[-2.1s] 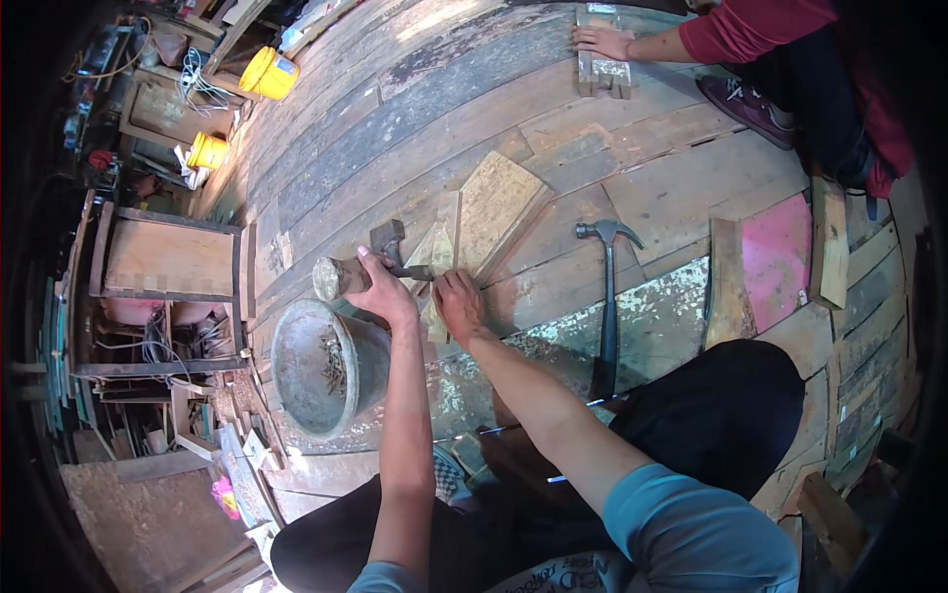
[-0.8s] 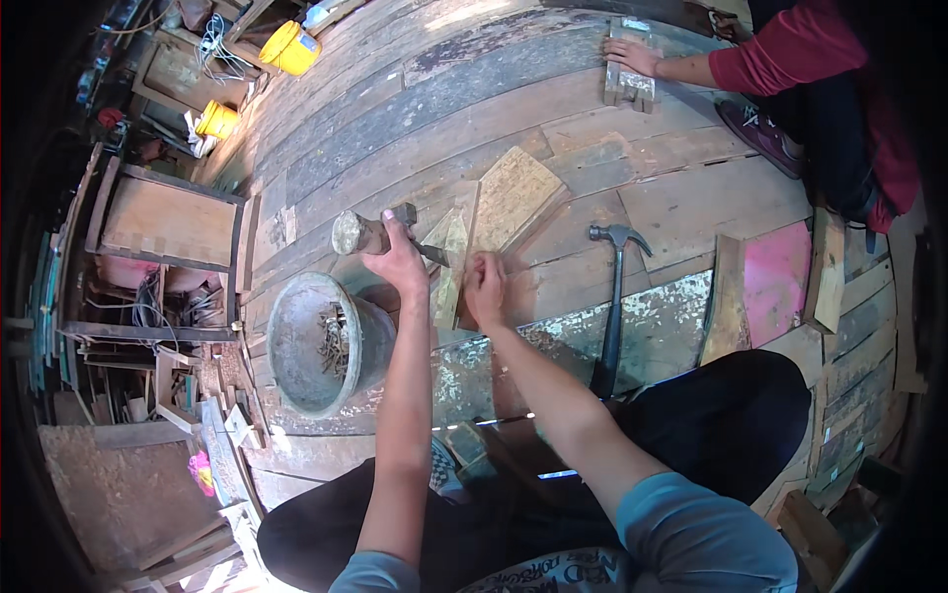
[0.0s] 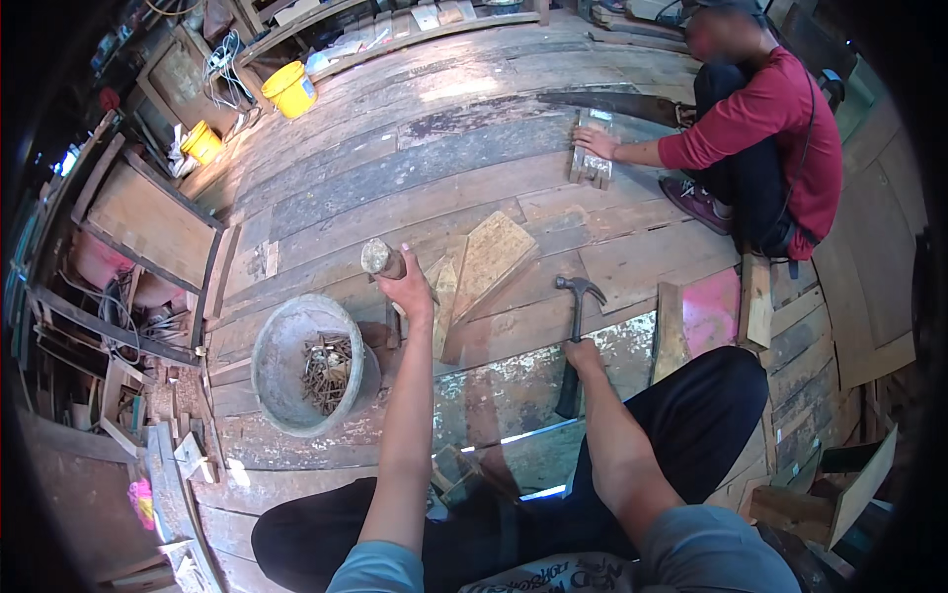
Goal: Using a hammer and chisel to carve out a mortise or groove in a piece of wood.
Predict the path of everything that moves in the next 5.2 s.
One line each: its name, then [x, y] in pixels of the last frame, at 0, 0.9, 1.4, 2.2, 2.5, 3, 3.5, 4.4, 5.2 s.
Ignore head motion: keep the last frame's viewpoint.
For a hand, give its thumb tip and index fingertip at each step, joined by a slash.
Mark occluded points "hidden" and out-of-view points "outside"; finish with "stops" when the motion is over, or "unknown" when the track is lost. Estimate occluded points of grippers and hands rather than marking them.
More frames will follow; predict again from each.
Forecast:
claw hammer with black grip: [576, 335] [426, 275] [426, 281] [376, 302] [457, 275] [506, 289] [500, 269] [482, 302] [484, 300]
chisel with round wooden handle: [396, 268] [402, 265] [395, 262] [400, 255] [402, 255] [397, 254] [395, 261] [390, 292] [384, 285]
left hand: [398, 250]/[381, 255] [413, 246]/[389, 247] [412, 245]/[392, 244] [414, 244]/[393, 242] [419, 239]/[390, 235] [418, 242]/[392, 238] [415, 243]/[391, 243] [393, 264]/[396, 274] [387, 258]/[383, 268]
right hand: [562, 346]/[571, 345] [469, 300]/[472, 278] [467, 307]/[472, 288] [452, 302]/[456, 275] [481, 272]/[485, 247] [481, 281]/[490, 257] [475, 264]/[484, 252] [497, 325]/[497, 320] [499, 327]/[497, 322]

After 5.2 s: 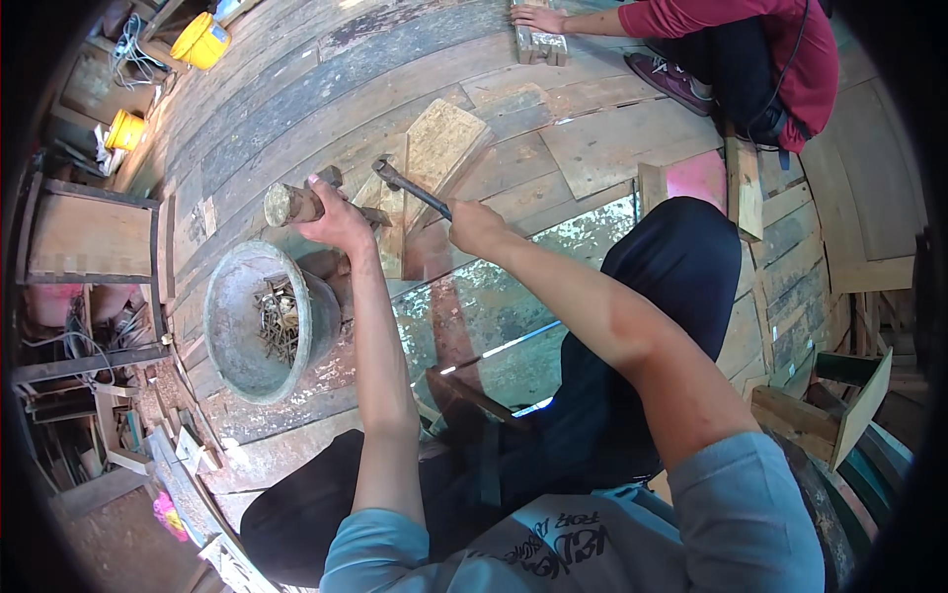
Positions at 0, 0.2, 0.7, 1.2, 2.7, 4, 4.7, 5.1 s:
claw hammer with black grip: [431, 200] [433, 201] [433, 202] [433, 200] [529, 249] stops
chisel with round wooden handle: [317, 208] [315, 201] [318, 190] [314, 182] [350, 246] [336, 236] [323, 195] [343, 176]
narrow wooden strip: [393, 211] [393, 211] [393, 211] [393, 211] [393, 211] [393, 211] [399, 204] [413, 209]
left hand: [314, 176]/[314, 189] [315, 169]/[310, 183] [311, 161]/[304, 177] [317, 153]/[306, 164] [334, 222]/[325, 226] [342, 214]/[319, 223] [319, 168]/[324, 179] [344, 149]/[342, 162]
right hand: [461, 227]/[458, 221] [462, 227]/[459, 222] [462, 226]/[458, 223] [460, 226]/[458, 221] [521, 263]/[531, 266] [523, 275]/[537, 272] [537, 277]/[540, 275] [535, 276]/[539, 273]

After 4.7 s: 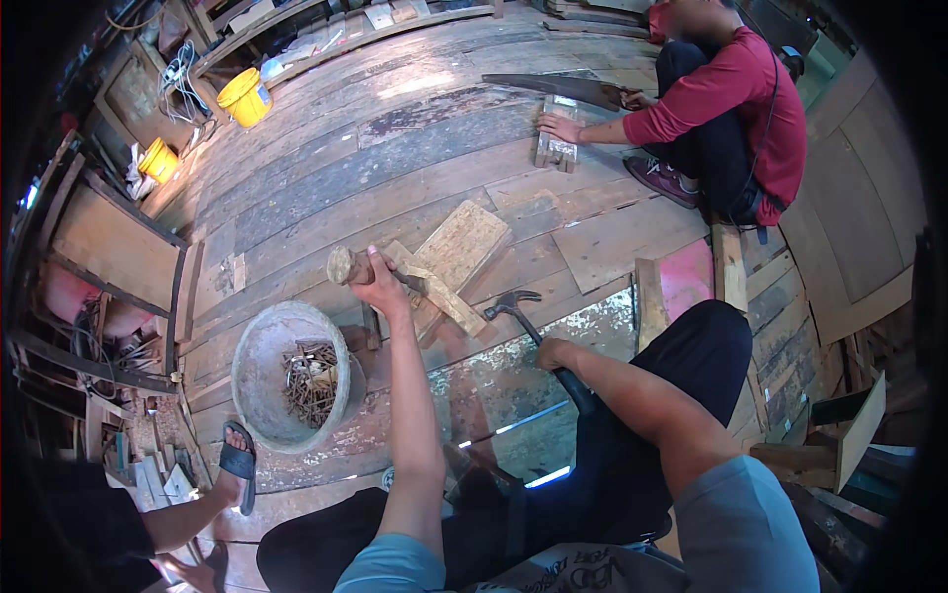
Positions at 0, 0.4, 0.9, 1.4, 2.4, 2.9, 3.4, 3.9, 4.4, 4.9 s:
claw hammer with black grip: [539, 341] [540, 340] [541, 341] [539, 342] [535, 338] [523, 296] [496, 241] [486, 245] [489, 253] [507, 195]
chisel with round wooden handle: [370, 271] [389, 257] [391, 253] [387, 256] [398, 252] [394, 245] [404, 244] [408, 244] [412, 239] [410, 234]
left hand: [371, 246]/[372, 257] [393, 234]/[389, 245] [393, 230]/[384, 238] [391, 230]/[381, 238] [406, 233]/[401, 239] [403, 228]/[402, 233] [415, 228]/[411, 235] [426, 230]/[417, 231] [433, 229]/[421, 226] [432, 221]/[419, 217]
right hand: [547, 363]/[549, 362] [545, 362]/[548, 360] [545, 362]/[549, 358] [546, 362]/[546, 360] [527, 349]/[533, 352] [511, 302]/[512, 302] [500, 265]/[509, 252] [498, 276]/[513, 279] [504, 274]/[517, 273] [512, 230]/[527, 232]

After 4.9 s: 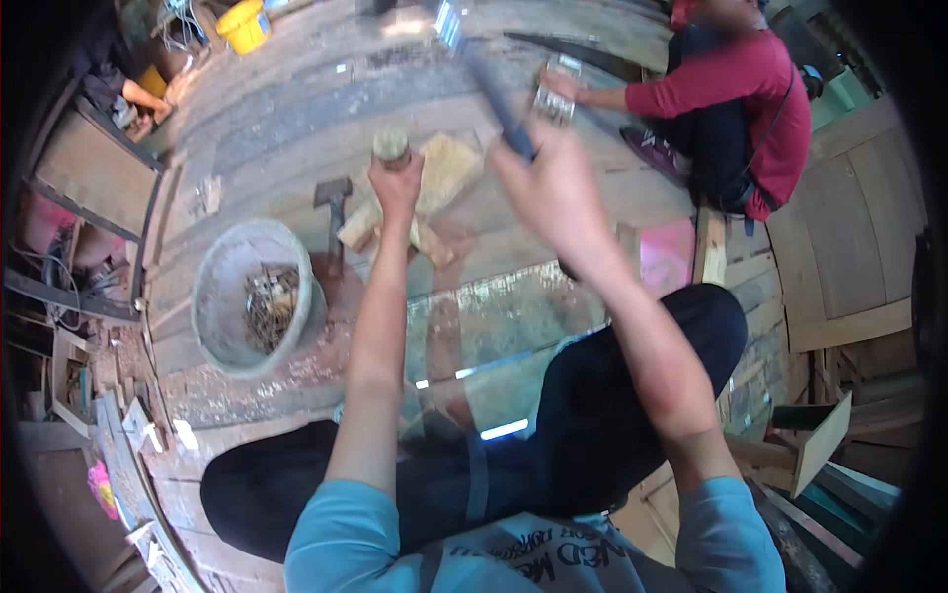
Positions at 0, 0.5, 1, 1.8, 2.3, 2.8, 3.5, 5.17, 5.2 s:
claw hammer with black grip: [504, 116] [541, 119] [506, 124] [455, 135] [452, 175] [492, 262] [502, 288] stops
chisel with round wooden handle: [396, 159] [399, 151] [370, 162] [377, 165] [358, 170] [358, 180] [353, 202] [339, 219] [346, 216]
narrow wooden strip: [419, 233] [419, 233] [419, 233] [419, 233] [419, 233] [411, 224] [416, 235] [398, 231] [398, 231]
left hand: [420, 148]/[408, 143] [421, 143]/[406, 138] [392, 151]/[381, 154] [393, 151]/[384, 153] [380, 156]/[375, 164] [371, 165]/[365, 169] [364, 181]/[361, 185] [345, 199]/[339, 202] [350, 198]/[344, 200]
right hand: [504, 152]/[519, 158] [510, 128]/[515, 121] [513, 103]/[527, 123] [450, 160]/[467, 163] [468, 206]/[477, 204] [479, 273]/[485, 278] [446, 256]/[449, 245] [431, 283]/[430, 264] [437, 282]/[437, 261]

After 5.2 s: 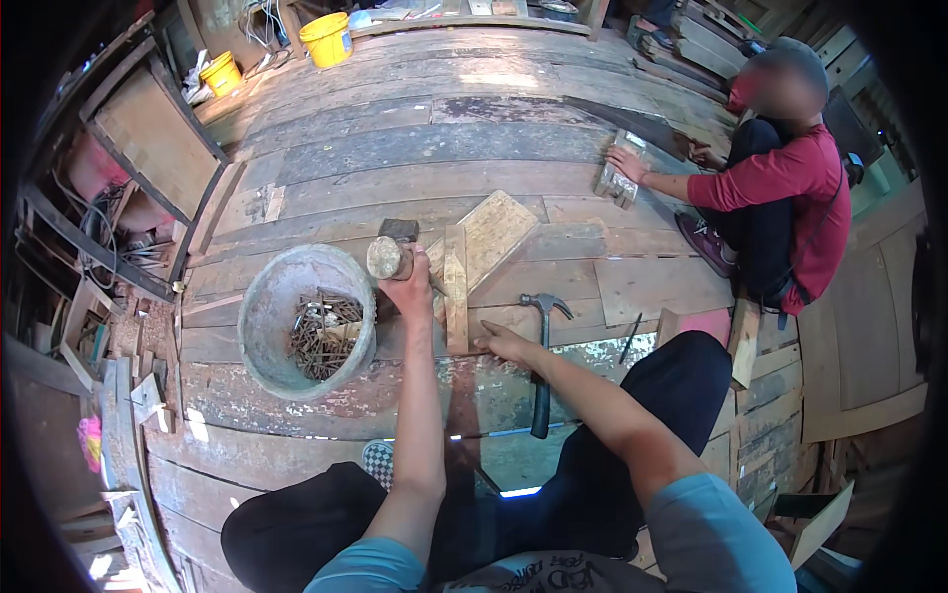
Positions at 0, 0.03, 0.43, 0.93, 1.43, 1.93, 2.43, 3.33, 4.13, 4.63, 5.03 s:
claw hammer with black grip: [544, 356] [544, 356] [541, 359] [542, 358] [544, 356] [543, 357] [544, 355] [566, 341] [480, 282] [490, 288] [526, 315]
chisel with round wooden handle: [404, 267] [411, 266] [418, 267] [416, 261] [420, 249] [414, 247] [417, 244] stops
left hand: [413, 248]/[406, 250] [418, 249]/[412, 249] [430, 250]/[424, 252] [430, 242]/[425, 246] [435, 232]/[427, 235] [430, 231]/[425, 236] [433, 232]/[429, 236] [431, 233]/[423, 236] [444, 241]/[430, 235] stops
right hand: [475, 342]/[476, 322] [481, 341]/[482, 320] [538, 371]/[535, 342] [535, 382]/[529, 368] [539, 380]/[532, 368] [537, 378]/[529, 364] [528, 381]/[527, 358] [556, 344]/[562, 338] [480, 282]/[490, 275] [490, 296]/[493, 286] [514, 310]/[518, 313]

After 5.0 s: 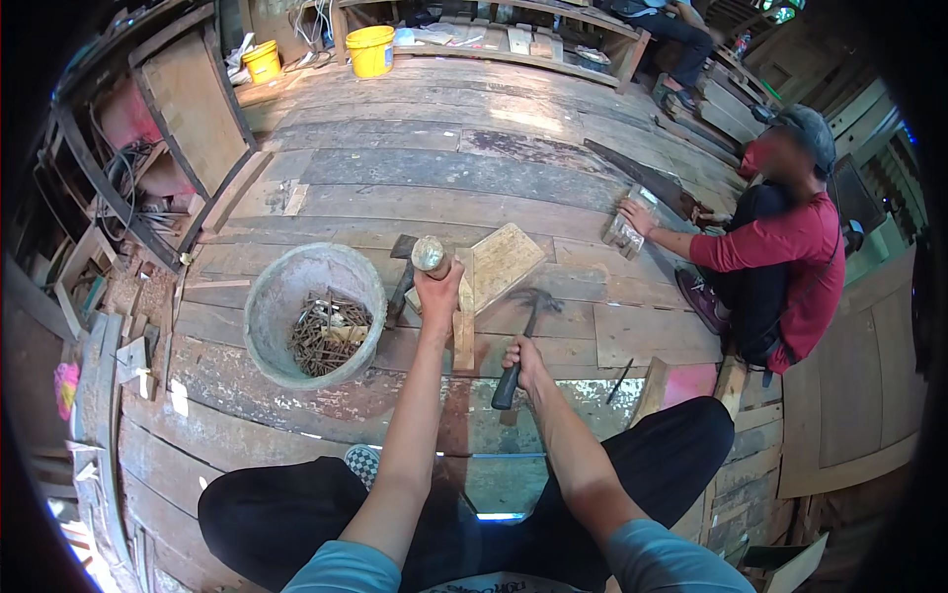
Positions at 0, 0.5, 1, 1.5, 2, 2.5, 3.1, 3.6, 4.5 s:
claw hammer with black grip: [523, 344] [518, 367] stops
chisel with round wooden handle: [437, 265] [431, 269] [420, 282] stops
left hand: [454, 257]/[447, 259] [448, 264]/[441, 263] [436, 271]/[432, 274] [438, 273]/[432, 271] [437, 273]/[431, 272] stops
right hand: [510, 340]/[514, 343] [503, 369]/[504, 375] stops

